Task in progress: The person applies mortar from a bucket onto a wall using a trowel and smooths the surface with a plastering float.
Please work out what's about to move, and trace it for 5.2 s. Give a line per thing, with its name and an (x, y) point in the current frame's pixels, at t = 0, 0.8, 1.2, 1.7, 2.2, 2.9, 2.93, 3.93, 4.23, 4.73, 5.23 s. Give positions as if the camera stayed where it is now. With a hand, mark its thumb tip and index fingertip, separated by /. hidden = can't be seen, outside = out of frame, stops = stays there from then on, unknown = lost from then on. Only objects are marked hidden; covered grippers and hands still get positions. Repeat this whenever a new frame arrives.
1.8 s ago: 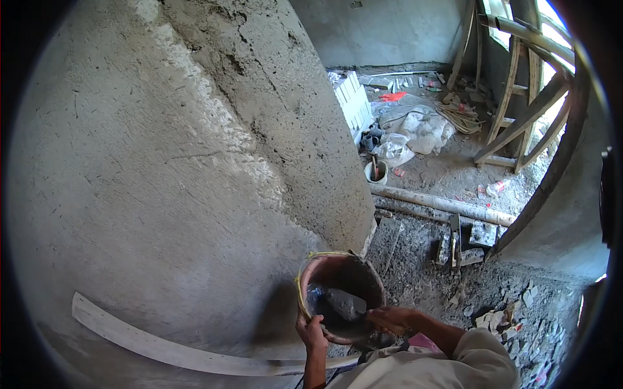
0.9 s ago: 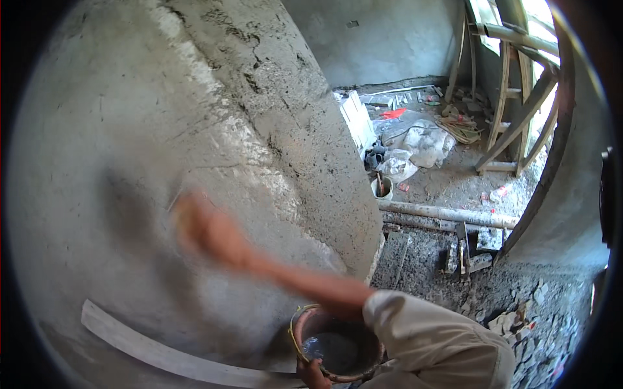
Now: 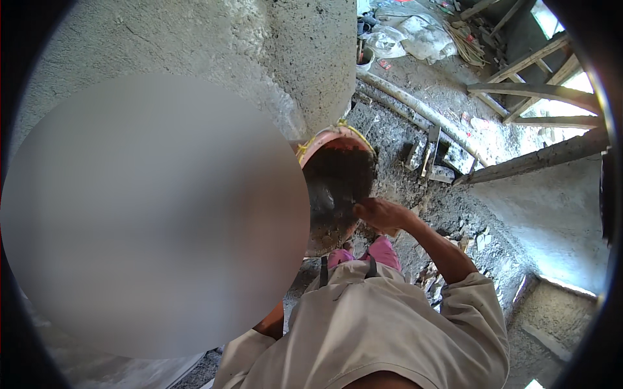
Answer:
reddish mortar bucket with yellow handle: (333, 190) (320, 175) (301, 190) (308, 180) (326, 191) (328, 162) (329, 163) (323, 199) (327, 197) (324, 208) (340, 204)
steel trowel with wooden handle: (343, 205) (392, 156) (559, 45) (31, 208) (356, 183) (429, 106) (454, 88) (337, 129) (349, 162) (346, 191) (369, 165)
left hand: (294, 215)/(288, 179) (289, 193)/(275, 175) (275, 216)/(261, 200) (284, 221)/(273, 206) (303, 212)/(299, 193) (294, 183)/(281, 170) (295, 184)/(282, 171) (304, 239)/(279, 219) (304, 233)/(287, 206) (289, 247)/(272, 219) (310, 240)/(291, 207)
right hand: (354, 207)/(358, 208) (419, 181)/(393, 182) (510, 31)/(525, 40) (193, 262)/(134, 198) (360, 201)/(364, 194) (450, 139)/(429, 137) (470, 125)/(452, 119) (376, 163)/(362, 145) (373, 193)/(368, 176) (375, 205)/(362, 187) (385, 187)/(385, 176)

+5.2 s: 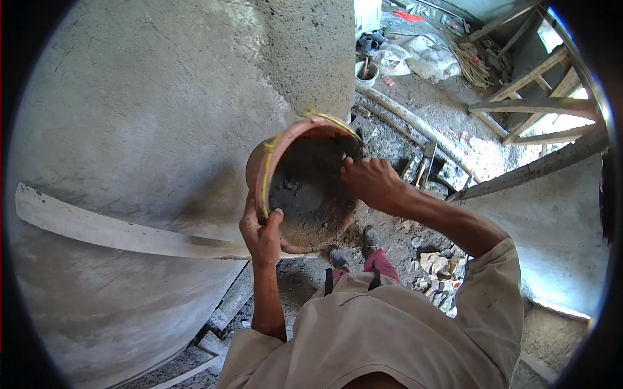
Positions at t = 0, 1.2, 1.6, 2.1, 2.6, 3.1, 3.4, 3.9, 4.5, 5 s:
reddish mortar bucket with yellow handle: (307, 185) (288, 185) (271, 204) (275, 221) (278, 227) (275, 202) (281, 166) (310, 151) (294, 156) (314, 201)
steel trowel with wooden handle: (343, 159) (349, 173) hidden (37, 135) (326, 17) hidden hidden hidden (322, 138) (334, 218)
left hand: (276, 214)/(264, 184) (258, 207)/(247, 189) (245, 225)/(237, 217) (248, 238)/(234, 227) (251, 251)/(241, 239) (251, 225)/(241, 218) (269, 196)/(255, 198) (294, 185)/(286, 183) (277, 178)/(265, 167) (301, 217)/(296, 195)
right hand: (356, 180)/(358, 170) (378, 190)/(357, 192) unknown

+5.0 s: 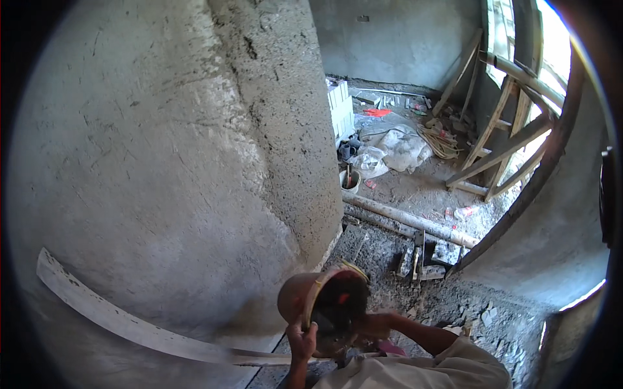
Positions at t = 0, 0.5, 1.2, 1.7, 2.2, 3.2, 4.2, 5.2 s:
reddish mortar bucket with yellow handle: (324, 309) (336, 297) (287, 303) (289, 320) (296, 311) (344, 294) (294, 293) (364, 296)
steel trowel with wooden handle: (343, 321) (342, 315) (517, 46) (100, 343) (326, 284) (336, 311) (465, 14) (356, 281)
left hand: (314, 323)/(308, 306) (307, 314)/(297, 297) (267, 325)/(262, 318) (272, 352)/(262, 345) (276, 336)/(261, 320) (310, 313)/(302, 291) (281, 324)/(273, 319) (339, 303)/(332, 291)
right hand: (352, 335)/(348, 333) (360, 322)/(351, 331) (474, 43)/(488, 48) (178, 357)/(156, 331) (338, 303)/(336, 291) (360, 319)/(357, 330) (411, 5)/(433, 12) (361, 307)/(364, 297)

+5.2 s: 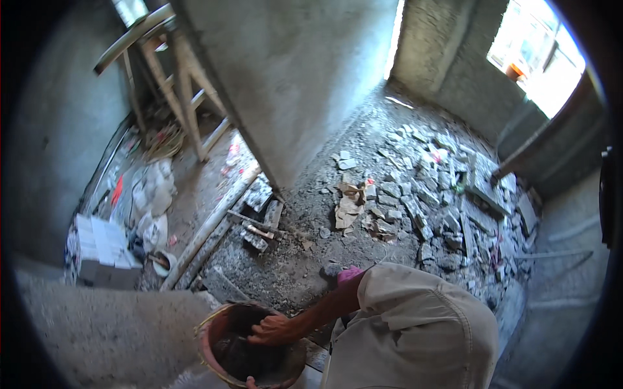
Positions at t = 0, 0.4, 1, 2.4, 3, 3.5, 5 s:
reddish mortar bucket with yellow handle: (251, 347) (222, 288) (222, 311) (225, 379) outside (245, 370) (270, 387)
steel trowel with wooden handle: (238, 340) (220, 259) (263, 314) hidden (241, 385) (239, 341) (108, 348)
left hand: (251, 379)/(240, 375) (226, 334)/(204, 325) (225, 339)/(200, 323) outside outside (261, 388)/outside outside
right hand: (268, 340)/(258, 336) (239, 266)/(228, 257) (268, 303)/(279, 307) unknown

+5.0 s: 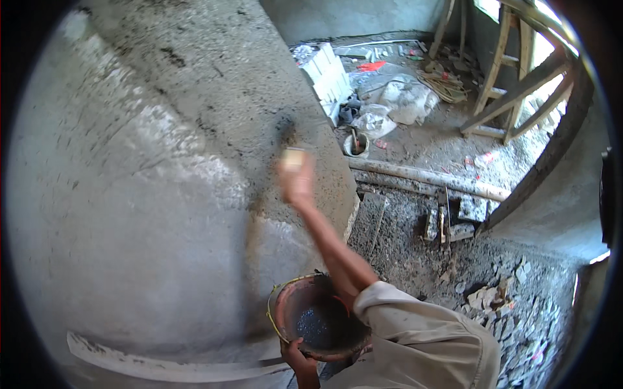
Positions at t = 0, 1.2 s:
reddish mortar bucket with yellow handle: (321, 317) (323, 256)
steel trowel with wooden handle: (289, 146) (361, 249)
left hand: (300, 340)/(289, 328) (304, 279)/(304, 256)
right hand: (285, 159)/(296, 153) (362, 273)/(366, 265)

